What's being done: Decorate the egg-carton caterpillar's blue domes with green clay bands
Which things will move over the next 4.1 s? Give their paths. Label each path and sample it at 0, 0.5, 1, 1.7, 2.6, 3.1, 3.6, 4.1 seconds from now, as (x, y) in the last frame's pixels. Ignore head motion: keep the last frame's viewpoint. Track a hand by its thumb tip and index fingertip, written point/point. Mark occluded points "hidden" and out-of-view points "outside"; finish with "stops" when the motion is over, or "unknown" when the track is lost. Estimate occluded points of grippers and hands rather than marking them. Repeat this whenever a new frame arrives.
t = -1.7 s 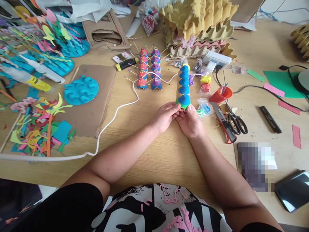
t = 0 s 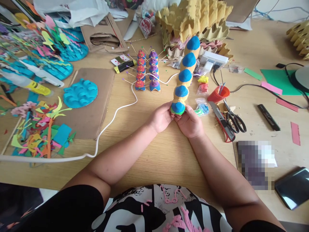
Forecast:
egg-carton strip with blue domes: (185, 77) (181, 78) (176, 79) (177, 87) (177, 87) stops
left hand: (173, 95)/(177, 107) (172, 95)/(175, 104) (170, 96)/(174, 105) (172, 96)/(176, 103) (173, 96)/(176, 105) (170, 95)/(172, 104) (167, 93)/(172, 104) (170, 94)/(172, 103)
right hand: (187, 104)/(182, 112) (185, 105)/(181, 112) (182, 107)/(179, 114) (176, 111)/(177, 112) (181, 107)/(181, 114) (183, 105)/(179, 112) (178, 109)/(178, 113) (182, 107)/(181, 111)

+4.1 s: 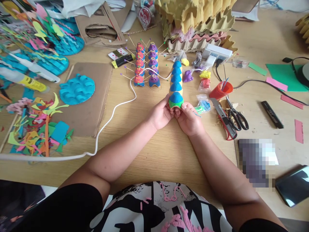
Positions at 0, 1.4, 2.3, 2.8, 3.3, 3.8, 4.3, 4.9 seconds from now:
left hand: (170, 90)/(173, 100) (183, 104)/(181, 106) (185, 106)/(179, 105) (185, 103)/(179, 106) (182, 98)/(178, 106) (177, 93)/(176, 103) (172, 91)/(173, 102) (171, 92)/(172, 103)
right hand: (183, 103)/(181, 108) (187, 101)/(185, 108) (185, 100)/(184, 105) (184, 98)/(184, 107) (186, 97)/(183, 105) (186, 97)/(181, 104) (181, 101)/(181, 106) (178, 104)/(179, 107)

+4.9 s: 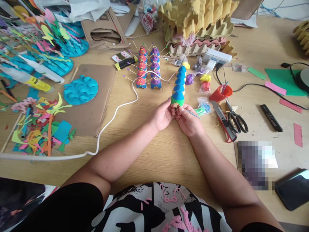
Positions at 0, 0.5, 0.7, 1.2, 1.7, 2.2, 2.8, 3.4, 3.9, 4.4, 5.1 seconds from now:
egg-carton strip with blue domes: (179, 87) (181, 87) (181, 87) (182, 88) (181, 87) (181, 88) (181, 88) (184, 78) (187, 75) (186, 75) (184, 77)
left hand: (173, 94)/(173, 105) (173, 96)/(174, 104) (173, 96)/(174, 105) (175, 97)/(175, 105) (181, 99)/(178, 106) (174, 94)/(177, 104) (171, 96)/(176, 103) (175, 96)/(178, 107) (177, 97)/(176, 110) (175, 95)/(177, 106) (173, 98)/(177, 106)
right hand: (179, 106)/(180, 108) (182, 106)/(181, 109) (183, 104)/(182, 109) (185, 103)/(182, 108) (184, 103)/(182, 108) (184, 102)/(182, 107) (186, 101)/(183, 108) (189, 100)/(183, 108) (188, 102)/(183, 108) stops

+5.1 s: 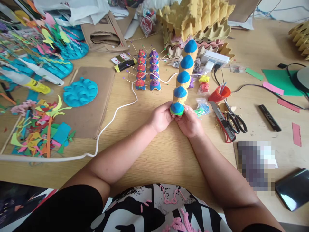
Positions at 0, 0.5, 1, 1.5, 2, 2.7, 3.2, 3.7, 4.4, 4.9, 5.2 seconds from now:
egg-carton strip with blue domes: (183, 78) (178, 90) (179, 90) (180, 88) (181, 88) (180, 88) (179, 88) stops
left hand: (172, 99)/(176, 106) (170, 92)/(174, 105) (177, 97)/(179, 107) (177, 98)/(174, 109) (180, 100)/(177, 108) (182, 102)/(179, 110) (180, 101)/(179, 108) (180, 101)/(178, 109) (173, 94)/(175, 105) (178, 101)/(169, 94) (182, 107)/(175, 94)
right hand: (186, 104)/(181, 112) (181, 106)/(179, 111) (181, 106)/(182, 112) (183, 105)/(182, 111) (182, 106)/(182, 110) (182, 105)/(184, 112) (180, 105)/(182, 111) (179, 105)/(182, 110) (184, 101)/(181, 108) (184, 105)/(183, 110) (184, 105)/(182, 110)

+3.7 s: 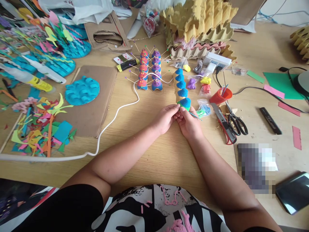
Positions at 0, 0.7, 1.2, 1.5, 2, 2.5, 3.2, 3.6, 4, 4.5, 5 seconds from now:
egg-carton strip with blue domes: (181, 89) (178, 89) (180, 89) (181, 90) (183, 97) (181, 104) (180, 101) stops
thin blue sculpting tool: (194, 115) (195, 117) (196, 118) (195, 118) (204, 118) (232, 106) (209, 114) (195, 123) (194, 119) (187, 122) (185, 124)
small clear bag of green clay: (200, 112) (200, 112) (200, 112) (200, 112) (200, 112) (200, 112) (193, 115) (194, 116) (191, 116) (181, 121) (179, 122)
left hand: (182, 102)/(180, 110) (175, 95)/(177, 106) (180, 102)/(171, 95) (184, 108)/(177, 95) (180, 118)/(181, 107) (176, 119)/(173, 110) (169, 110)/(169, 106) (176, 122)/(177, 110) (174, 119)/(175, 107) (176, 117)/(174, 118) (175, 117)/(174, 119)
right hand: (181, 106)/(184, 111) (186, 102)/(183, 109) (186, 106)/(185, 111) (186, 106)/(183, 111) (206, 104)/(193, 110) (216, 97)/(217, 102) (196, 111)/(202, 114) (187, 115)/(194, 118) (186, 118)/(194, 115) (174, 126)/(180, 122) (171, 129)/(178, 123)

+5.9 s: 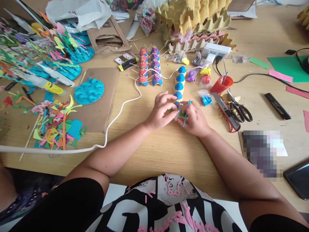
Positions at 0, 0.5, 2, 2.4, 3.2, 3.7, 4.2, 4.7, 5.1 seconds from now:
thin blue sculpting tool: (186, 114) (186, 116) (190, 122) (189, 121) (189, 116) (200, 111) (198, 112) (193, 112) (193, 113)
small clear bag of green clay: (181, 112) (181, 113) (183, 110) (180, 112) (180, 114) (193, 101) (191, 103) (184, 108) (184, 109)
left hand: (176, 111)/(175, 112) (176, 112)/(175, 113) (180, 119)/(177, 118) (176, 113)/(173, 115) (171, 109)/(170, 113) (162, 96)/(169, 98) (166, 99)/(171, 97) (177, 111)/(175, 109) (174, 107)/(174, 108)
right hand: (173, 120)/(178, 114) (173, 122)/(177, 115) (180, 118)/(182, 120) (181, 115)/(183, 120) (175, 118)/(179, 109) (187, 104)/(192, 97) (185, 106)/(189, 99) (178, 115)/(180, 106) (179, 114)/(181, 109)

